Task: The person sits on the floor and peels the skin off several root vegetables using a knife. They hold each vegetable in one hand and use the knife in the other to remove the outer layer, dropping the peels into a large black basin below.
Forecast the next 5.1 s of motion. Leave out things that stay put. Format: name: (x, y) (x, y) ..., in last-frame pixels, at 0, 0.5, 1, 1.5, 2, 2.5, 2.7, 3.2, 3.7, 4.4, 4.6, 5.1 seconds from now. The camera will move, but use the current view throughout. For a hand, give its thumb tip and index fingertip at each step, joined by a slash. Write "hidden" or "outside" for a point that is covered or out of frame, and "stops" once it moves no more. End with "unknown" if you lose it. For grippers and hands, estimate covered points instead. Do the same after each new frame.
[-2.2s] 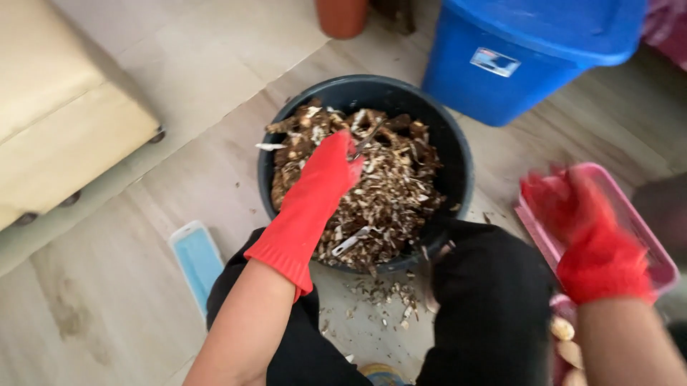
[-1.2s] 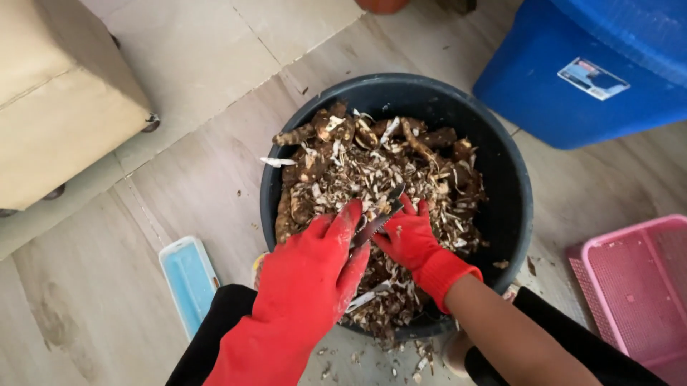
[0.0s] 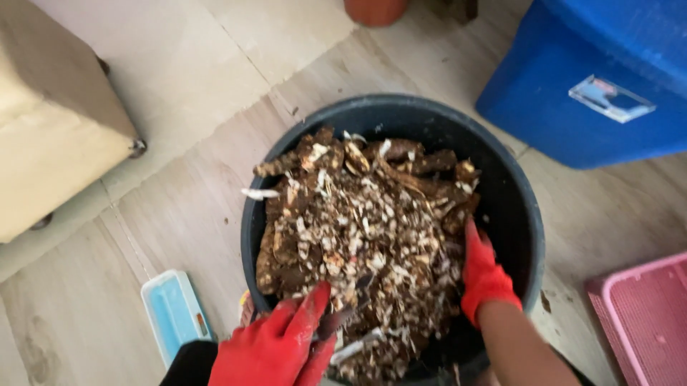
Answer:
metal peeler with yellow handle: (338, 317) (344, 315) (359, 314) (335, 313) (356, 322) (362, 340) (364, 341) (367, 332) (365, 332) (341, 311) (360, 305) (364, 305)
brown taro root with cut tip: hidden hidden hidden hidden hidden hidden hidden hidden hidden (471, 260) (457, 236) (454, 279)
oblong brown taro root: hidden (465, 213) (335, 254) (329, 252) stops
small dark taro root: hidden hidden hidden (459, 229) (389, 255) (358, 266) (358, 266) (358, 266) (358, 266) (358, 266) (358, 266) hidden
left hand: (334, 342)/(324, 282) (340, 337)/(327, 282) (350, 338)/(340, 283) (332, 331)/(321, 279) (348, 346)/(340, 283) (354, 358)/(343, 294) (364, 353)/(347, 297) (362, 356)/(353, 292) (361, 346)/(343, 292) (342, 338)/(331, 280) (357, 326)/(349, 325) (352, 326)/(347, 252)
right hand: (473, 225)/(481, 235) (457, 223)/(459, 223) (379, 264)/(381, 236) (446, 251)/(450, 228) (384, 266)/(390, 228) (446, 266)/(460, 257) (454, 264)/(457, 261) (429, 239)/(430, 219) (432, 214)/(435, 196) (457, 250)/(462, 248) (465, 216)/(445, 223) (461, 246)/(440, 249)

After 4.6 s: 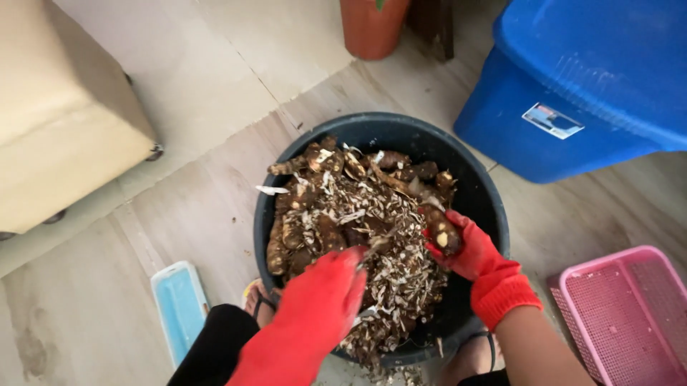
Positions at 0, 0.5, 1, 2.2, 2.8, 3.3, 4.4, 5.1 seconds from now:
metal peeler with yellow handle: (367, 257) (378, 233) (398, 234) (434, 250) (440, 238) (438, 239) (418, 227) (420, 224)
brown taro root with cut tip: (441, 231) (439, 236) (446, 260) (457, 230) (449, 232) (446, 239) (446, 228) (435, 231)
left hand: (365, 271)/(357, 275) (371, 241)/(367, 198) (440, 259)/(403, 193) (478, 278)/(426, 226) (461, 271)/(417, 224) (449, 265)/(420, 233) (411, 237)/(404, 221) (418, 242)/(410, 251)
right hand: (448, 214)/(431, 220) (445, 208)/(429, 215) (443, 217)/(419, 217) (454, 210)/(453, 184) (438, 221)/(456, 206) (449, 207)/(438, 213) (459, 197)/(437, 201) (446, 201)/(422, 211)

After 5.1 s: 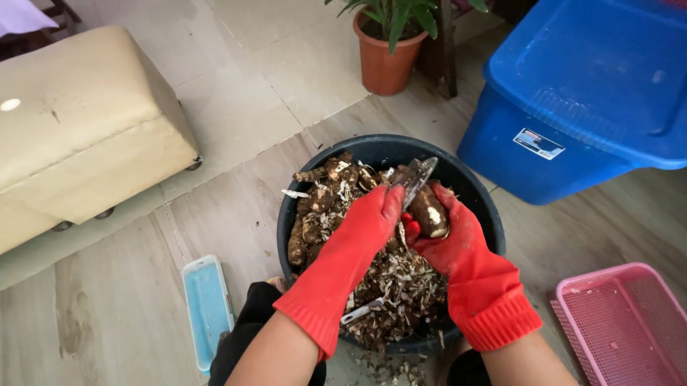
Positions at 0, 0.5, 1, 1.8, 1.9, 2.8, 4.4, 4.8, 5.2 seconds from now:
metal peeler with yellow handle: (412, 190) (416, 192) (430, 206) (426, 199) (431, 205) (444, 232) (430, 205) (437, 203) (437, 199)
brown taro root with cut tip: (428, 211) (433, 212) (437, 210) (436, 212) (438, 211) (440, 206) (441, 211) (444, 208) (446, 207)
left hand: (409, 198)/(406, 216) (413, 203)/(410, 215) (424, 220)/(419, 237) (418, 205)/(414, 216) (425, 216)/(419, 223) (431, 231)/(421, 240) (426, 212)/(420, 222) (434, 214)/(426, 232) (432, 211)/(424, 226)
right hand: (436, 185)/(417, 195) (443, 184)/(425, 193) (451, 190)/(432, 188) (410, 206)/(426, 184) (430, 193)/(429, 184) (451, 185)/(435, 185) (405, 232)/(432, 189) (396, 224)/(432, 177) (400, 227)/(435, 179)

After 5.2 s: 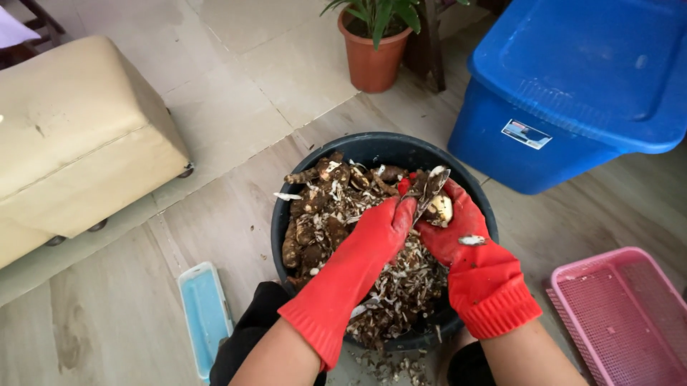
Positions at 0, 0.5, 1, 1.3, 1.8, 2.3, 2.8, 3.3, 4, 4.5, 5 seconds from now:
metal peeler with yellow handle: (425, 196) (449, 225) (450, 233) (426, 195) (416, 191) (407, 180) (415, 192) (427, 199) (449, 239) (404, 185) (446, 220)
left hand: (420, 208)/(414, 224) (428, 221)/(438, 220) (433, 238)/(430, 249) (423, 216)/(419, 226) (412, 206)/(407, 208) (397, 189)/(391, 195) (403, 202)/(401, 206) (417, 210)/(416, 218) (435, 239)/(434, 247) (397, 191)/(394, 194) (426, 225)/(425, 226)
right hand: (392, 225)/(424, 176) (394, 224)/(425, 177) (402, 193)/(422, 166) (416, 184)/(429, 167) (443, 174)/(439, 168) (425, 189)/(417, 176) (433, 182)/(423, 176) (433, 183)/(425, 173) (444, 179)/(426, 179) (410, 210)/(426, 181) (432, 189)/(425, 177)

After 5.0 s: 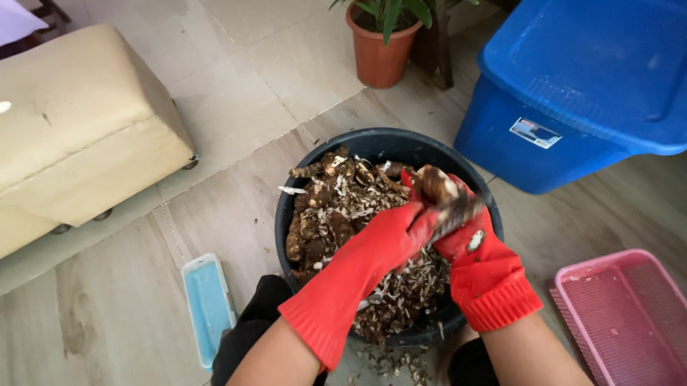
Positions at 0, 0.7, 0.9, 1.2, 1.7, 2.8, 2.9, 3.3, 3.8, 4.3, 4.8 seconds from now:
metal peeler with yellow handle: (453, 218) (434, 214) (439, 205) (443, 212) (437, 197) (417, 179) (417, 177) (435, 218) (430, 195) (452, 217) (413, 177)
left hand: (433, 222)/(431, 223) (420, 224)/(417, 238) (427, 207)/(427, 233) (431, 213)/(426, 223) (427, 209)/(425, 227) (408, 191)/(413, 204) (408, 193)/(408, 202) (422, 219)/(419, 241) (422, 205)/(425, 218) (433, 223)/(430, 229) (407, 193)/(399, 194)
right hand: (439, 186)/(432, 173) (449, 177)/(431, 160) (428, 192)/(426, 166) (451, 174)/(432, 162) (488, 188)/(456, 168) (448, 174)/(435, 167) (447, 175)/(433, 168) (447, 172)/(429, 165) (446, 173)/(427, 169) (440, 168)/(431, 167) (449, 175)/(435, 170)

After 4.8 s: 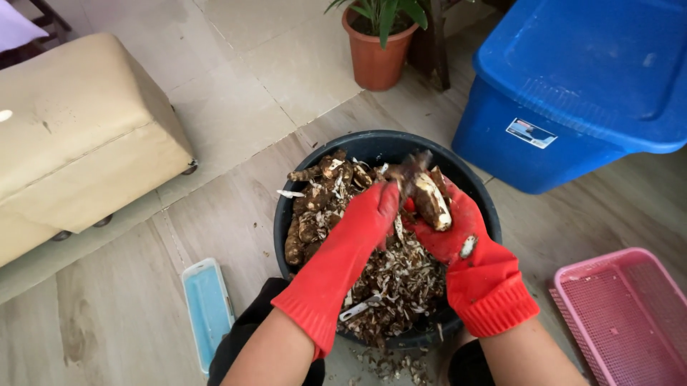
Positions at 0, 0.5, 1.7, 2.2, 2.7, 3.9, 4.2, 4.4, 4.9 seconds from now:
metal peeler with yellow handle: (409, 179) (419, 182) (412, 179) (408, 179) (451, 218) (451, 228) (411, 177) (441, 221) (431, 214)
brown taro root with cut tip: (432, 200) (433, 202) (429, 203) (430, 202) (441, 190) (443, 190) (428, 202) (435, 197) (433, 198)
left hand: (403, 195)/(395, 196) (412, 200)/(408, 208) (400, 188)/(397, 192) (396, 191)/(399, 204) (428, 225)/(428, 229) (429, 229)/(431, 229) (405, 190)/(403, 205) (425, 227)/(419, 235) (420, 234)/(413, 237)

